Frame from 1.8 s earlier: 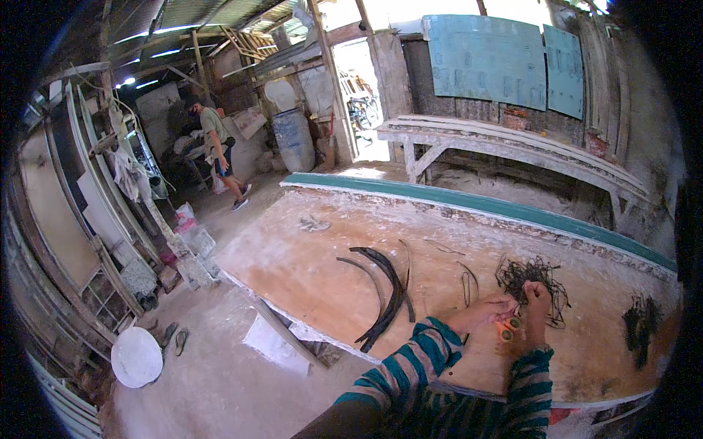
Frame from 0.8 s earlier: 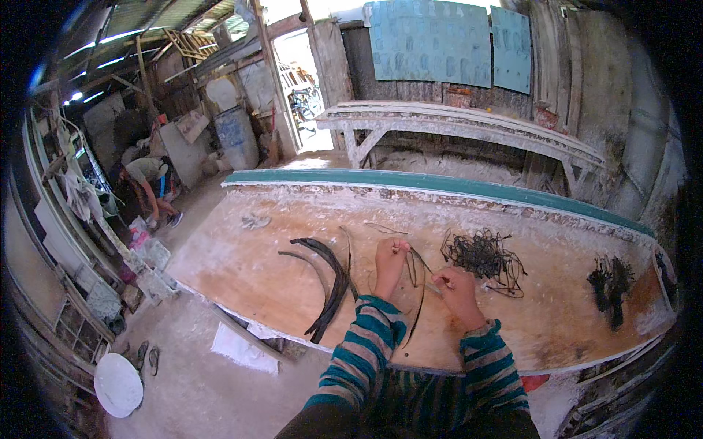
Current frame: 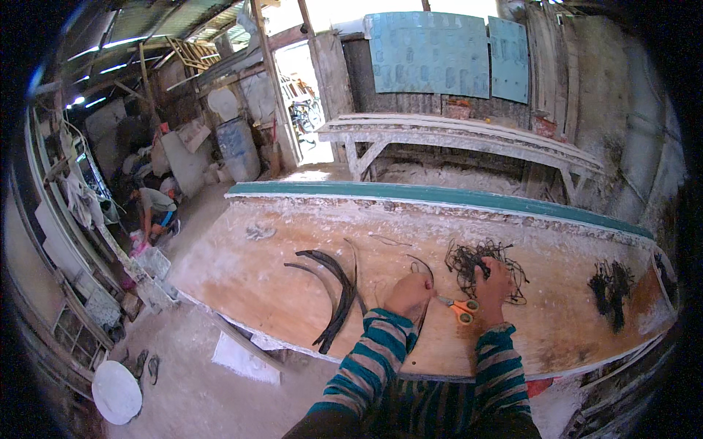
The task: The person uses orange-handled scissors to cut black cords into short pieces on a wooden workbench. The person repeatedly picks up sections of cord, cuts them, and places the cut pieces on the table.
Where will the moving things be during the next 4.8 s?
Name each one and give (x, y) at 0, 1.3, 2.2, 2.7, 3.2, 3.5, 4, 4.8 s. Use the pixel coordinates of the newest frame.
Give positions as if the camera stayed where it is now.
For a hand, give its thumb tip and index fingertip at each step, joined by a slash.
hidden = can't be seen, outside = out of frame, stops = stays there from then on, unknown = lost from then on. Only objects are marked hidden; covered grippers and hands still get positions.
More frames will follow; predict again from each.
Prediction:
flat black cord strip: (428, 299) (431, 260) (464, 254) (469, 237) (462, 246) stops
left hand: (435, 291)/(427, 289) (428, 260)/(433, 253) (423, 262)/(424, 260) (424, 267)/(424, 265) (447, 274)/(448, 274) stops
right hand: (479, 269)/(484, 263) (479, 263)/(474, 274) (516, 258)/(513, 246) (505, 259)/(504, 248) (457, 278)/(456, 278) stops

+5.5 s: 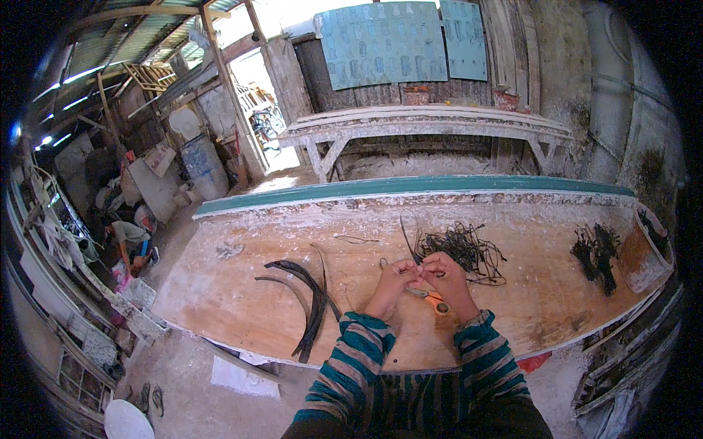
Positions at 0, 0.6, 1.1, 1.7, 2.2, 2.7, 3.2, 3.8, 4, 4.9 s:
flat black cord strip: (411, 244) (400, 249) (398, 238) (418, 234) (426, 243) (418, 266) stops
left hand: (419, 269)/(419, 270) (416, 265)/(416, 268) (411, 262)/(411, 265) (415, 265)/(414, 265) (416, 266)/(418, 265) (415, 268)/(418, 266) (416, 267)/(418, 262) (419, 270)/(418, 264) (419, 270)/(418, 264) (419, 269)/(416, 256)

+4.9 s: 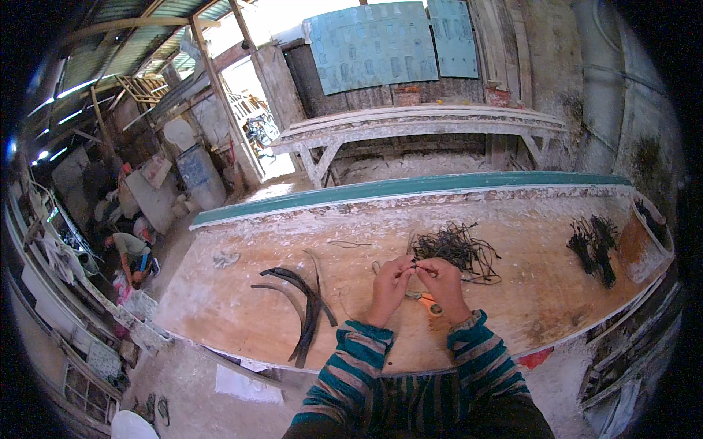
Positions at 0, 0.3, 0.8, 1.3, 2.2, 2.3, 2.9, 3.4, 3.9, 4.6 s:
flat black cord strip: (414, 264) (414, 264) (414, 267) (416, 268) (413, 271) (413, 271) (415, 275) (415, 280) (407, 278) (411, 283)

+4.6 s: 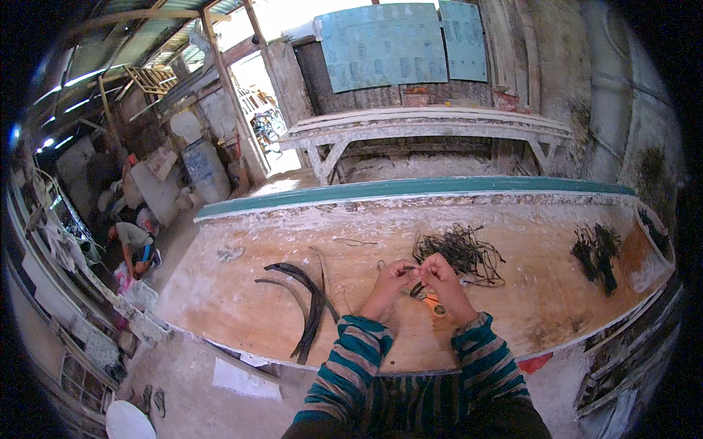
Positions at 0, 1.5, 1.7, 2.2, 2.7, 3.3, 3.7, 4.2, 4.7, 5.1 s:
flat black cord strip: (416, 283) (422, 279) (423, 269) (418, 262) (416, 268) (416, 272) (423, 272) (389, 275) (407, 265) (421, 278)
left hand: (418, 270)/(420, 269) (426, 278)/(431, 264) (422, 274)/(427, 261) (403, 267)/(404, 260) (403, 265)/(404, 266) (413, 269)/(412, 271) (427, 279)/(424, 280) (386, 252)/(383, 248) (402, 265)/(402, 260) (424, 286)/(423, 282)
right hand: (421, 271)/(423, 269) (428, 266)/(434, 255) (428, 267)/(432, 258) (442, 260)/(441, 245) (436, 267)/(430, 260) (426, 269)/(432, 259) (444, 247)/(442, 240) (399, 297)/(397, 293) (418, 276)/(422, 275) (451, 251)/(451, 248)

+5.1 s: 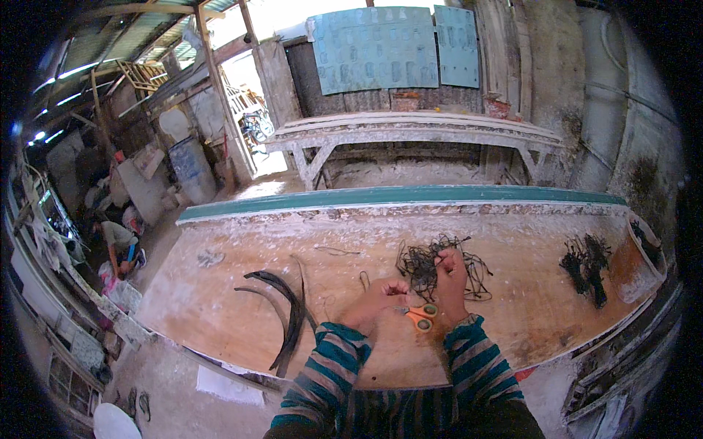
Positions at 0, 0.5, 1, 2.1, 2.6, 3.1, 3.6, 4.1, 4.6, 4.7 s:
flat black cord strip: (404, 291) (372, 286) (383, 291) (372, 288) (392, 284) (414, 294) (373, 287) (379, 295) (403, 290) (410, 295)
left hand: (408, 299)/(407, 295) (369, 266)/(368, 266) (384, 278)/(383, 277) (370, 267)/(370, 270) (391, 283)/(391, 282) (420, 302)/(414, 303) (374, 270)/(370, 274) (382, 274)/(377, 277) (408, 293)/(405, 296) (416, 300)/(413, 303)
right hand: (436, 263)/(436, 260) (390, 304)/(390, 302) (392, 312)/(395, 310) (389, 306)/(387, 304) (399, 294)/(404, 295) (433, 264)/(434, 258) (406, 289)/(409, 285) (386, 319)/(384, 316) (423, 272)/(428, 270) (429, 268)/(431, 264)

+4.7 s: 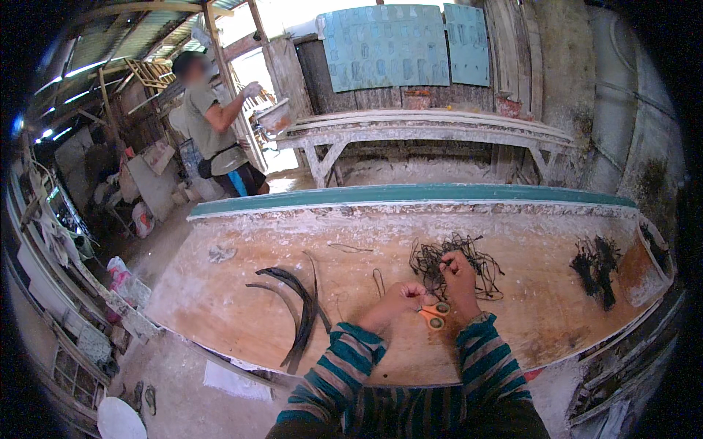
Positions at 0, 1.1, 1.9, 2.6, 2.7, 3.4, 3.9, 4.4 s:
flat black cord strip: (422, 293) (383, 288) (404, 282) (436, 297) (430, 294) (395, 269) (389, 277) (393, 277)
left hand: (428, 298)/(425, 301) (384, 263)/(382, 265) (402, 276)/(401, 274) (436, 310)/(437, 307) (434, 309)/(433, 307) (382, 260)/(385, 262) (374, 261)/(375, 264) (369, 258)/(382, 257)
right hand: (441, 266)/(443, 262) (397, 310)/(392, 306) (409, 294)/(413, 292) (443, 263)/(444, 259) (441, 265)/(443, 260) (420, 280)/(427, 281) (406, 297)/(411, 297) (403, 297)/(409, 298)

